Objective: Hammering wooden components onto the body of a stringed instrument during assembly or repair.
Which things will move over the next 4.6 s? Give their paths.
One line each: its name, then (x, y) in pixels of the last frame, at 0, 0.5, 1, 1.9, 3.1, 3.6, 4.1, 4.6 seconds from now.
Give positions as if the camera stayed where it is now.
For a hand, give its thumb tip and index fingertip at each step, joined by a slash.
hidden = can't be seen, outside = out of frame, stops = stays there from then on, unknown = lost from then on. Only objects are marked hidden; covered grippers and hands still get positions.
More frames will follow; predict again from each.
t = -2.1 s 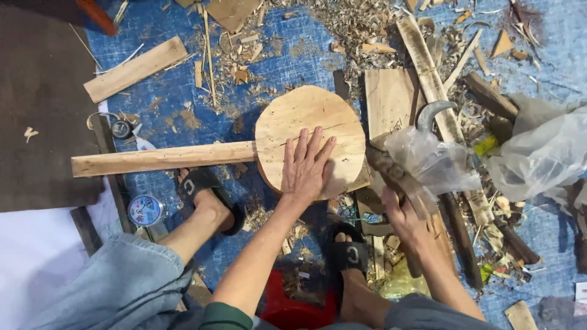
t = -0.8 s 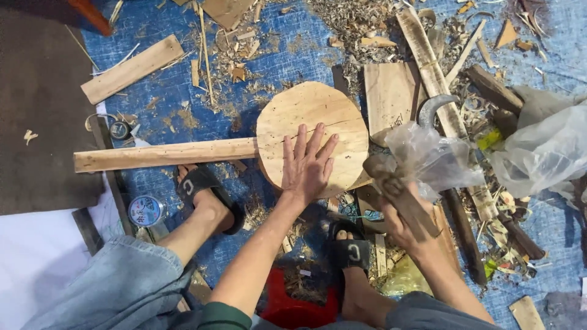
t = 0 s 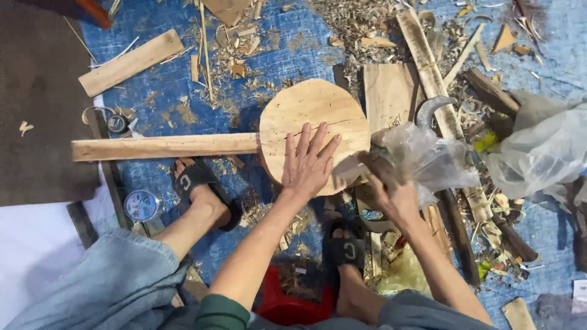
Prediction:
round-bodied wooden stringed instrument: (273, 140) (273, 140) (273, 140) (273, 140) (242, 169) (202, 222) (248, 203) (271, 178)
claw hammer with wooden handle: (390, 188) (393, 184) (399, 192) (419, 222) (439, 257) stops
left hand: (332, 158)/(339, 137) (333, 158)/(339, 138) (335, 157)/(342, 137) (335, 158)/(342, 140) (114, 162)/(146, 132) (65, 187)/(107, 179) (96, 176)/(115, 169) (175, 166)/(198, 150)
right hand: (364, 174)/(365, 166) (369, 169)/(370, 155) (360, 172)/(357, 154) (392, 203)/(409, 197) (574, 221)/(579, 209) (429, 156)/(419, 146) (393, 143)/(382, 131) (397, 140)/(393, 141)

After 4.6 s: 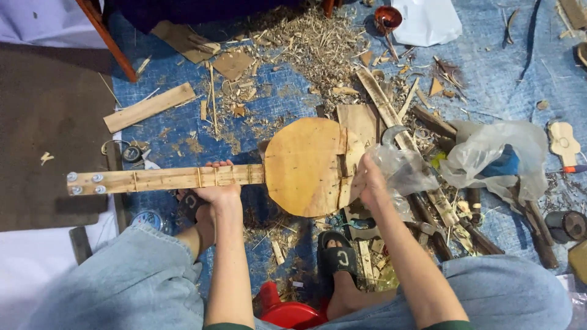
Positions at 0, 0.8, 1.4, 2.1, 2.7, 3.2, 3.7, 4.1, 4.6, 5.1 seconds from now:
claw hammer with wooden handle: (423, 238) (423, 238) (423, 238) (423, 238) (423, 238) (423, 238) (440, 247) (415, 191) (396, 168) (399, 164)
left hand: (188, 178)/(209, 164) (244, 169)/(250, 177) (268, 175)/(266, 183) (239, 159)/(247, 155) (247, 171)/(246, 169) (247, 173)/(244, 172) (261, 168)/(256, 170) (258, 169)/(255, 170) (255, 167)/(254, 169) (253, 169)/(250, 169)
right hand: (368, 148)/(366, 156) (361, 166)/(358, 161) (359, 163)/(355, 159) (352, 177)/(349, 183) (382, 166)/(379, 159) (408, 257)/(428, 257) (423, 244)/(433, 245) (400, 199)/(407, 195) (375, 174)/(385, 167) (382, 161)/(387, 156)

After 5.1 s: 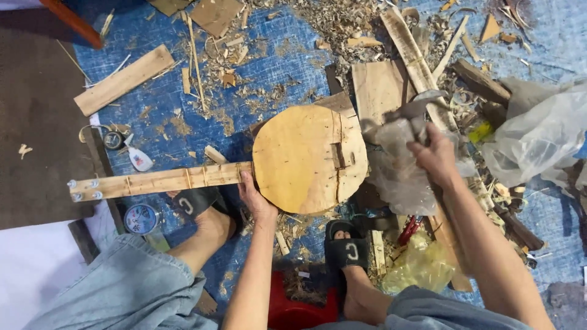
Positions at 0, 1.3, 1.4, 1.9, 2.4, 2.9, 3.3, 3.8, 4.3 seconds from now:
round-bodied wooden stringed instrument: (263, 169) (260, 170) (262, 169) (240, 179) (244, 189) (260, 164) (249, 166) (255, 178) (270, 192)
claw hammer with wooden handle: (429, 156) (417, 177) (424, 183) stops
left hand: (245, 166)/(244, 163) (242, 162)/(246, 163) (241, 160)/(246, 161) (215, 173)/(231, 159) (223, 198)/(234, 163) (261, 169)/(243, 139) (253, 164)/(229, 143) (261, 196)/(246, 151) (273, 212)/(274, 170)
right hand: (407, 146)/(415, 140) (400, 152)/(409, 152) (416, 160)/(423, 155) (378, 238)/(367, 148) (372, 206)/(380, 167) (366, 157)/(366, 148) (346, 164)/(348, 159) (362, 184)/(364, 167) (369, 189)/(367, 160)

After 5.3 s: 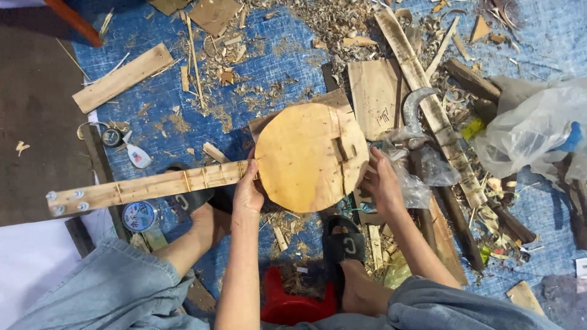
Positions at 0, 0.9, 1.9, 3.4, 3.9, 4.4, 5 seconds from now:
round-bodied wooden stringed instrument: (264, 168) (259, 156) (261, 156) stops
left hand: (255, 159)/(254, 147) (259, 144)/(247, 152) (255, 173)/(259, 173) (262, 160)/(250, 156) (260, 159)/(252, 166) (266, 162)/(255, 161) (265, 163)/(258, 159)
right hand: (382, 158)/(373, 149) (350, 172)/(364, 150) (345, 170)/(361, 147) (393, 169)/(391, 156) outside (454, 144)/(452, 123) (351, 143)/(355, 142)

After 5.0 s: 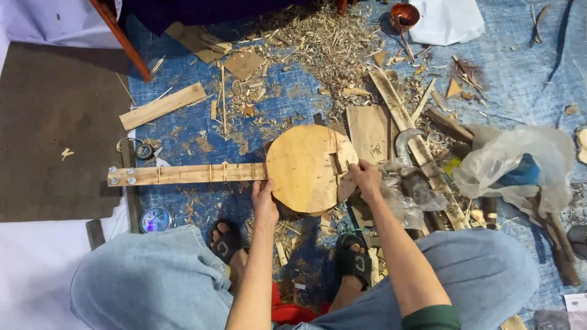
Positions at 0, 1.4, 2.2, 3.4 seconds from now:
left hand: (275, 174)/(269, 172) (278, 177)/(265, 180) (280, 176)/(252, 162) (266, 182)/(259, 163)
right hand: (348, 167)/(351, 168) (354, 163)/(359, 158) (351, 171)/(353, 157) (373, 152)/(360, 138)

